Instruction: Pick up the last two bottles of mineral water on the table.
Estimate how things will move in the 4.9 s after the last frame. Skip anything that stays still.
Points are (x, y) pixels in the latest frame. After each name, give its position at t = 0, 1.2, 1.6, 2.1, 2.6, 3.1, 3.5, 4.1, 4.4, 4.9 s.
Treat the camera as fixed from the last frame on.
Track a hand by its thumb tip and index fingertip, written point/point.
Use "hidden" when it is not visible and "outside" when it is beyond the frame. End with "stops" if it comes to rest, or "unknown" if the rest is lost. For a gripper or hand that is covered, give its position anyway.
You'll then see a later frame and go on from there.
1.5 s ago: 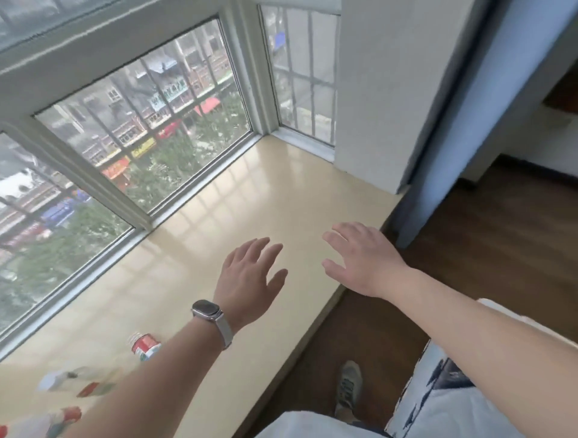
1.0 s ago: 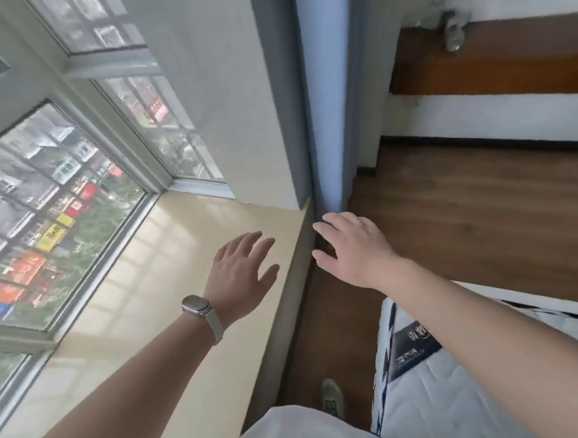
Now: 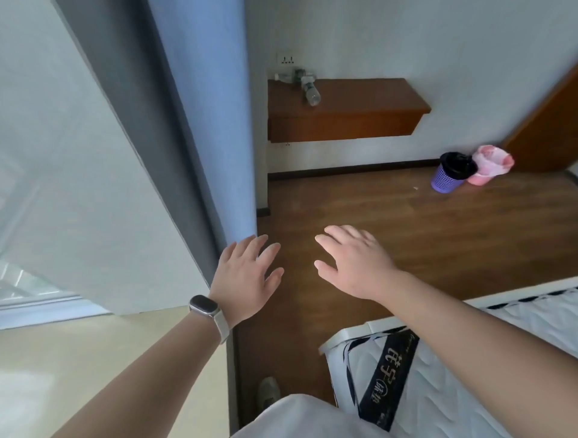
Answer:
left hand: (277, 271)/(272, 249) (337, 131)/(334, 118) (343, 111)/(339, 100) (343, 88)/(341, 83) (324, 69)/(321, 64) (316, 63)/(310, 57) (326, 51)/(318, 48) (320, 72)/(310, 71) (314, 85)/(306, 88) (312, 88)/(302, 91)
right hand: (318, 262)/(320, 240) (362, 129)/(362, 126) (369, 110)/(370, 104) (365, 87)/(368, 84) (346, 64)/(349, 60) (339, 56)/(336, 54) (346, 44)/(340, 46) (330, 58)/(324, 58) (320, 66)/(314, 62) (305, 68)/(300, 63)

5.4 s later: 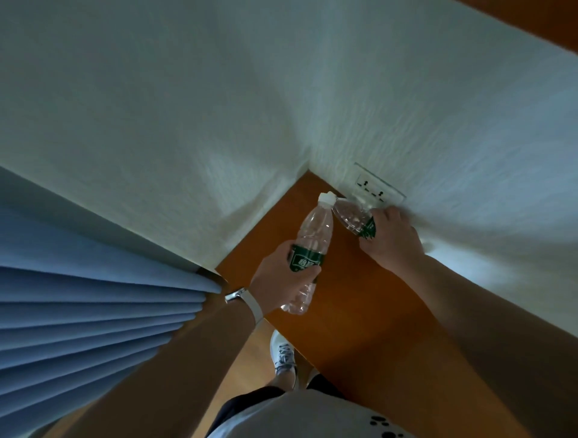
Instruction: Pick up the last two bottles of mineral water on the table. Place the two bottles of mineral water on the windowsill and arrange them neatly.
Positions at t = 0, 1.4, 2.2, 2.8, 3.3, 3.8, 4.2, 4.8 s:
green-label water bottle: (309, 253) (295, 247) (266, 311) outside outside hidden hidden hidden
green-label water bottle: (359, 220) (361, 240) (362, 270) (208, 384) outside outside outside outside
left hand: (319, 267)/(305, 245) (305, 259)/(293, 240) (285, 344)/(260, 311) outside outside unknown
right hand: (361, 239)/(374, 212) (345, 250)/(366, 221) (353, 318)/(376, 266) outside/(186, 413) outside unknown

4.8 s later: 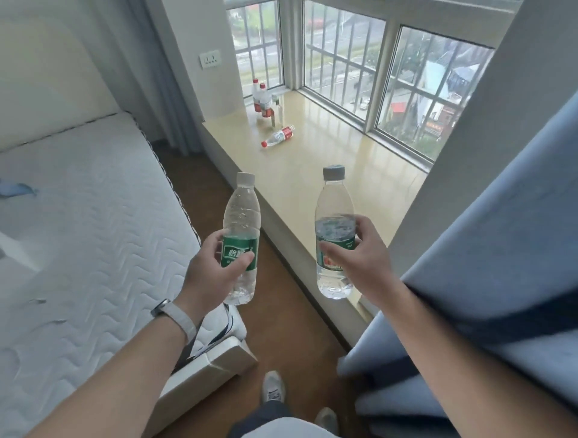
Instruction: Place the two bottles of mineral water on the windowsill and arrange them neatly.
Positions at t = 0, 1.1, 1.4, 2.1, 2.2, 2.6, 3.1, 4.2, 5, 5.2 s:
green-label water bottle: (240, 239) (182, 105) (172, 97) (197, 56) (202, 52) (214, 48) (211, 45) (237, 82) (241, 92) (241, 91)
green-label water bottle: (335, 234) (249, 107) (236, 101) (246, 66) (250, 64) (254, 66) (243, 62) (249, 91) (250, 104) (251, 104)
left hand: (250, 255)/(238, 235) (196, 127)/(190, 120) (187, 119)/(179, 111) (204, 78)/(194, 71) (209, 73)/(201, 68) (220, 68)/(215, 66) (218, 66)/(217, 62) (240, 101)/(241, 96) (245, 108)/(245, 103) (244, 107)/(245, 102)
right hand: (323, 246)/(337, 222) (245, 119)/(256, 106) (233, 112)/(239, 101) (243, 76)/(247, 67) (247, 74)/(251, 67) (250, 74)/(257, 69) (239, 69)/(250, 67) (244, 98)/(254, 96) (246, 110)/(256, 107) (245, 112)/(256, 108)

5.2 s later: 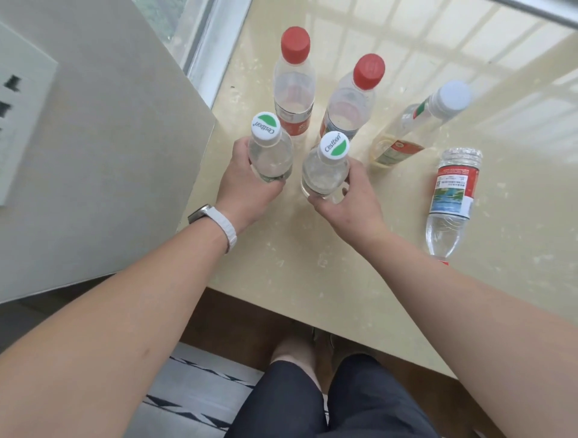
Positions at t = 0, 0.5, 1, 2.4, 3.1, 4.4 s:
green-label water bottle: (271, 152) (281, 146) stops
red-capped water bottle: (452, 203) (452, 203) (452, 203) (457, 209) (481, 204) (404, 185)
left hand: (285, 175)/(261, 144) (283, 199)/(252, 161) (298, 213)/(256, 189) (440, 231)/(469, 224) (497, 217)/(490, 176) (432, 201)/(403, 160)
right hand: (308, 194)/(332, 157) (380, 217)/(389, 187) (408, 238)/(414, 210) (465, 273)/(483, 248) (456, 228)/(456, 211) (421, 201)/(405, 194)

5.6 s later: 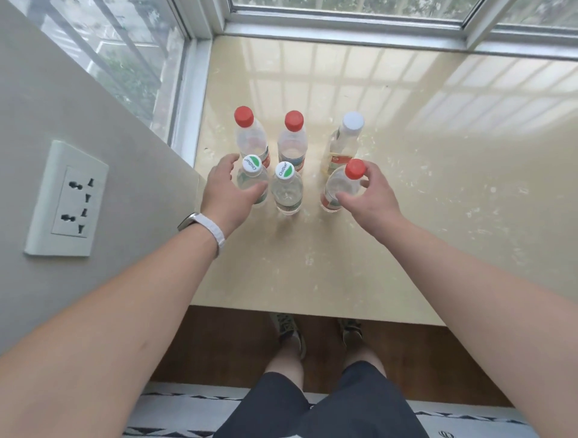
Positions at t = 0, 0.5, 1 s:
green-label water bottle: (253, 182) (246, 188) (238, 190)
left hand: (264, 182)/(240, 155) (253, 185)/(245, 166) (244, 187)/(236, 169)
right hand: (339, 193)/(350, 166) (337, 196)/(354, 180) (338, 197)/(350, 176)

